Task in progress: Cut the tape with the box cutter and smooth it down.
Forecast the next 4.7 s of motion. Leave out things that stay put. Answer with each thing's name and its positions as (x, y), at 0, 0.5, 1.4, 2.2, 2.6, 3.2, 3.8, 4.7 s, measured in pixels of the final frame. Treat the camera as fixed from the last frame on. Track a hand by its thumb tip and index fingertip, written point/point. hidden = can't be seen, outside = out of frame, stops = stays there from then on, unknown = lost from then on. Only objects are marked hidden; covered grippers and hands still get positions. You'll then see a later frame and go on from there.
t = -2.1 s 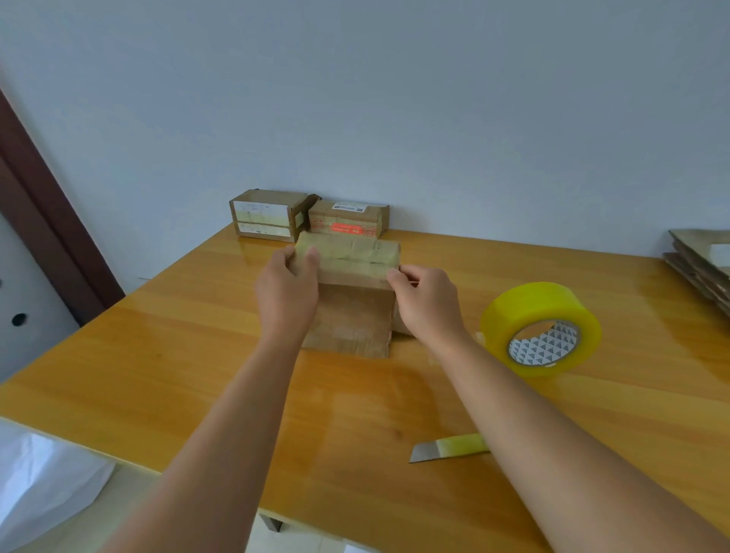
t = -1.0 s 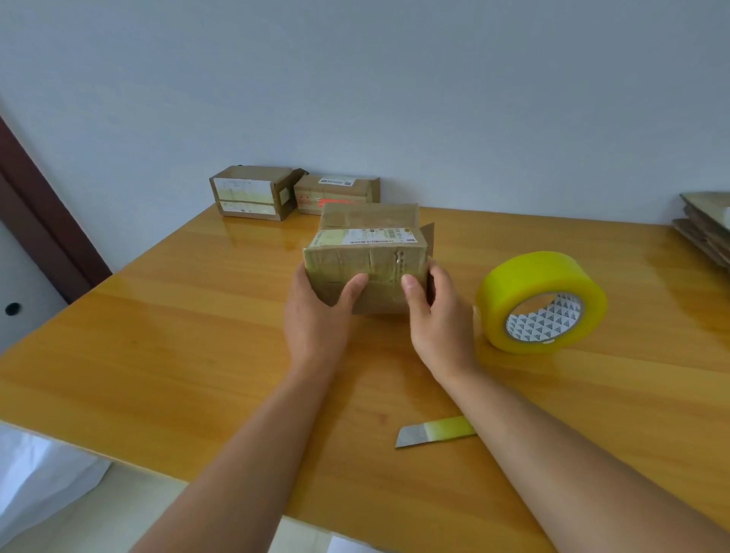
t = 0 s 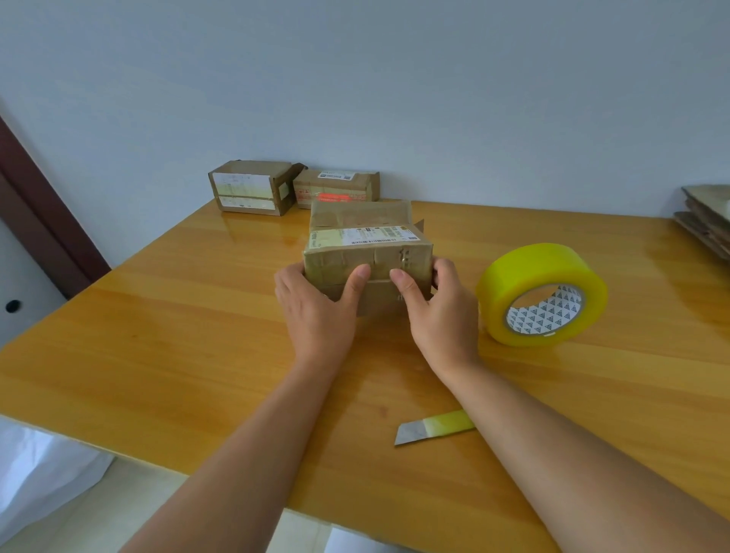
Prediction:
left hand: (368, 266)/(312, 265) (376, 269)/(320, 270) (310, 255)/(316, 272) (365, 264)/(311, 237) (337, 260)/(322, 252) (332, 256)/(320, 245) (308, 255)/(331, 256) (302, 257)/(325, 257)
right hand: (396, 268)/(419, 263) (387, 270)/(426, 262) (426, 257)/(420, 266) (396, 264)/(428, 235) (412, 261)/(416, 238) (420, 257)/(418, 240) (415, 262)/(417, 254) (431, 264)/(424, 276)

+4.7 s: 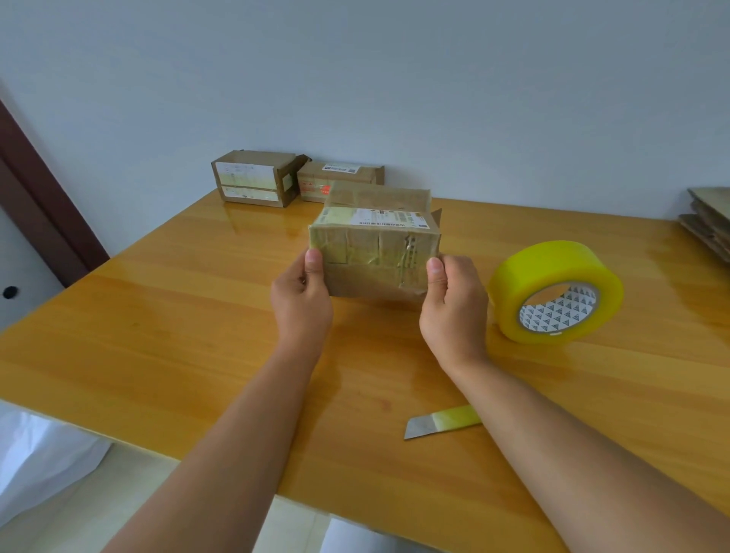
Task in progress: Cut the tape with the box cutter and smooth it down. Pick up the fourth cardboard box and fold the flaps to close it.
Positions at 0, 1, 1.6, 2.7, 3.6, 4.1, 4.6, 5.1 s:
cardboard box with white and green shipping label: (375, 244) (370, 217) (447, 131) (418, 188) stops
cardboard box printed INS BAHA: (714, 204) (714, 204) (714, 204) (714, 204) (714, 204) outside outside outside
left hand: (307, 249)/(330, 250) (283, 219)/(312, 219) (396, 127)/(407, 122) (399, 191)/(369, 177) (705, 186)/(663, 152) outside outside outside
right hand: (437, 260)/(429, 271) (398, 268)/(401, 245) (510, 145)/(493, 151) (460, 208)/(453, 200) outside outside outside outside

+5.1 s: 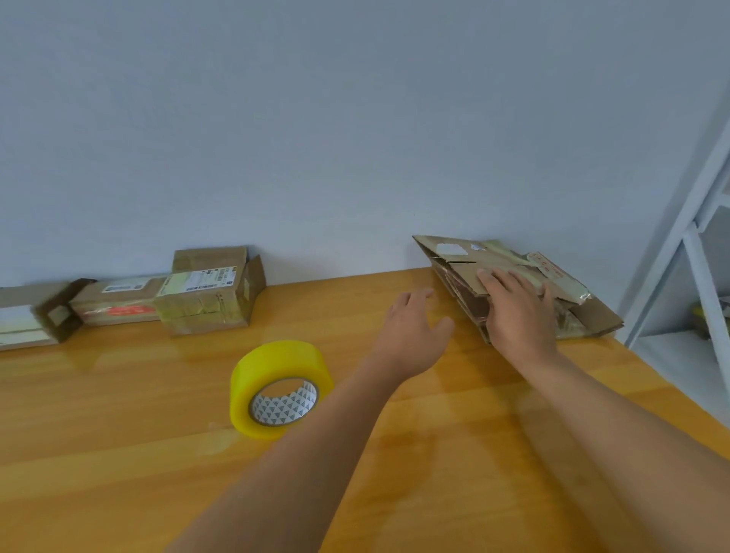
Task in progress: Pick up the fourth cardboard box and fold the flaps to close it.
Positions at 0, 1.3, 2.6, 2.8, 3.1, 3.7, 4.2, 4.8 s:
cardboard box printed INS BAHA: (490, 270) (120, 328) (69, 445) (69, 447) (67, 452) (73, 463) (78, 457) (72, 446)
left hand: (447, 315)/(432, 287) outside outside outside outside outside outside outside
right hand: (497, 305)/(484, 272) (31, 366)/(115, 350) outside (9, 437)/(16, 449) (5, 435)/outside (25, 432)/(16, 414) outside/(25, 410) outside/(24, 385)

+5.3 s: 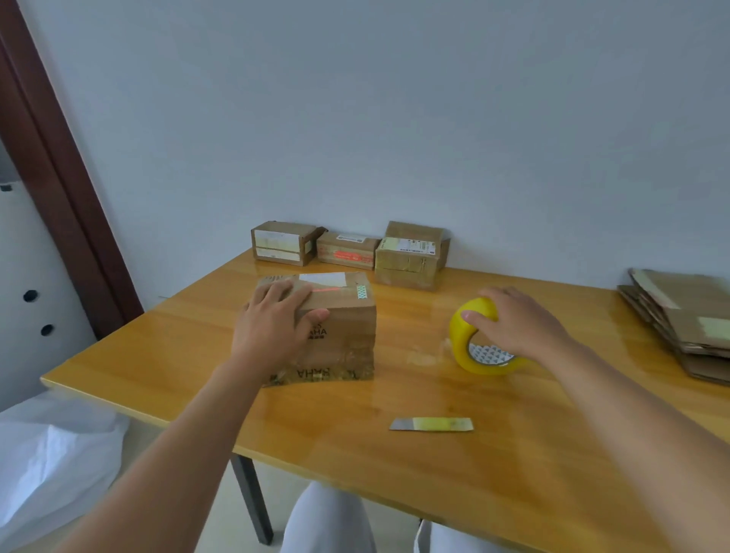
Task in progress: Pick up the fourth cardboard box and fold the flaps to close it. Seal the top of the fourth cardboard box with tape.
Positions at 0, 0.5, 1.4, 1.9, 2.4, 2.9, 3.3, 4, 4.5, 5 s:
cardboard box printed INS BAHA: (319, 327) (346, 323) (337, 323) (319, 314) (319, 315) (316, 330) stops
yellow packing tape roll: (490, 336) (506, 336) (459, 238) (314, 209) (331, 240) (341, 245) (339, 250) (344, 257) (343, 273) (339, 276)
left hand: (321, 307)/(306, 286) (346, 304)/(330, 282) (316, 288)/(321, 284) (284, 270)/(308, 287) (273, 273)/(270, 285) (263, 277)/(269, 283) (266, 290)/(269, 296) (264, 294)/(266, 302) (259, 300)/(259, 305) (264, 318)/(267, 320)
right hand: (463, 311)/(480, 291) (478, 309)/(503, 311) (464, 187)/(474, 202) (344, 165)/(358, 188) (358, 202)/(368, 221) (355, 256)/(367, 239) (355, 269)/(369, 251) (367, 273)/(373, 261) (366, 285)/(374, 275) (358, 294)/(373, 275)

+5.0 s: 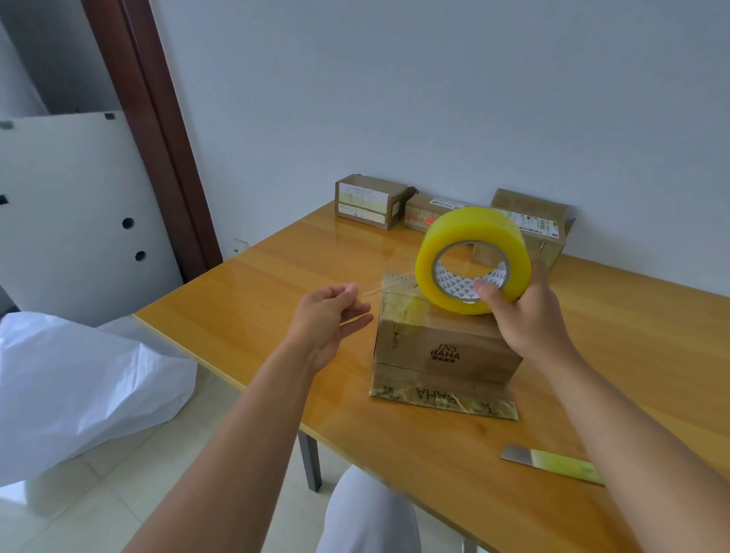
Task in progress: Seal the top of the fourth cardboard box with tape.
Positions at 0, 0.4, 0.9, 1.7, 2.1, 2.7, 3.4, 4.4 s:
cardboard box printed INS BAHA: (446, 344) (446, 344) (446, 344) (439, 347) (439, 348) (472, 352) (512, 359) (500, 356)
yellow packing tape roll: (472, 260) (479, 262) (478, 263) (480, 263) (478, 262) (500, 264) (518, 266) (512, 268)
left hand: (357, 290)/(360, 293) (359, 293)/(360, 288) (360, 298)/(360, 294) (369, 318)/(366, 296) (418, 305)/(383, 283) (417, 305)/(385, 274) (427, 308)/(401, 270) (463, 331)/(425, 275)
right hand: (477, 280)/(499, 259) (485, 278)/(502, 260) (485, 280)/(501, 260) (486, 281)/(505, 254) (482, 282)/(505, 255) (509, 278)/(520, 271) (512, 291)/(524, 273) (518, 290)/(530, 268)

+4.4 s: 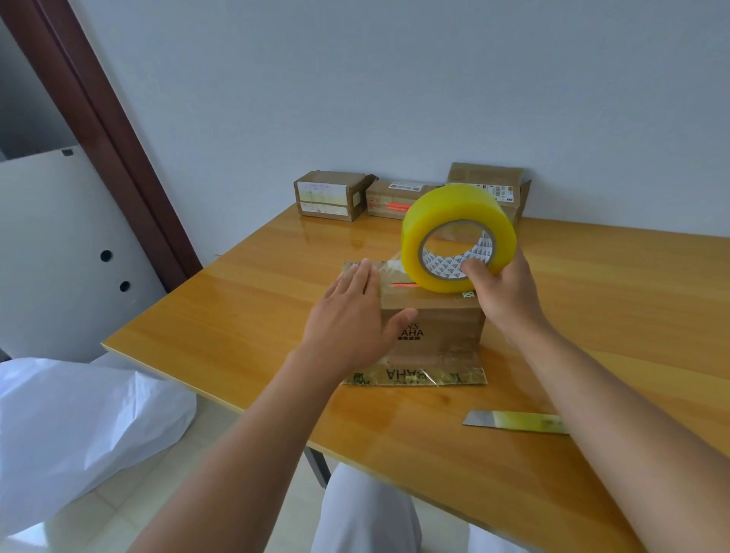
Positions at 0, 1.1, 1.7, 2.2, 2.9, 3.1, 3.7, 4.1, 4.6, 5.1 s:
yellow packing tape roll: (459, 238) (501, 235) (500, 238) (500, 238) (499, 238) (497, 239) (492, 237) (493, 237) (536, 259) (540, 265)
left hand: (412, 307)/(374, 258) (410, 287)/(388, 255) (424, 293)/(395, 260) (424, 296)/(386, 271) (430, 293)/(410, 260) (439, 297)/(416, 268) (451, 297)/(426, 264) (462, 302)/(433, 259) (461, 302)/(447, 265) (490, 310)/(472, 272)
right hand: (466, 258)/(477, 235) (514, 243)/(533, 229) (488, 262)/(498, 245) (491, 262)/(501, 247) (492, 263)/(506, 245) (492, 264)/(505, 245) (488, 262)/(503, 245) (492, 260)/(516, 244) (549, 275)/(563, 255) (545, 283)/(549, 267)

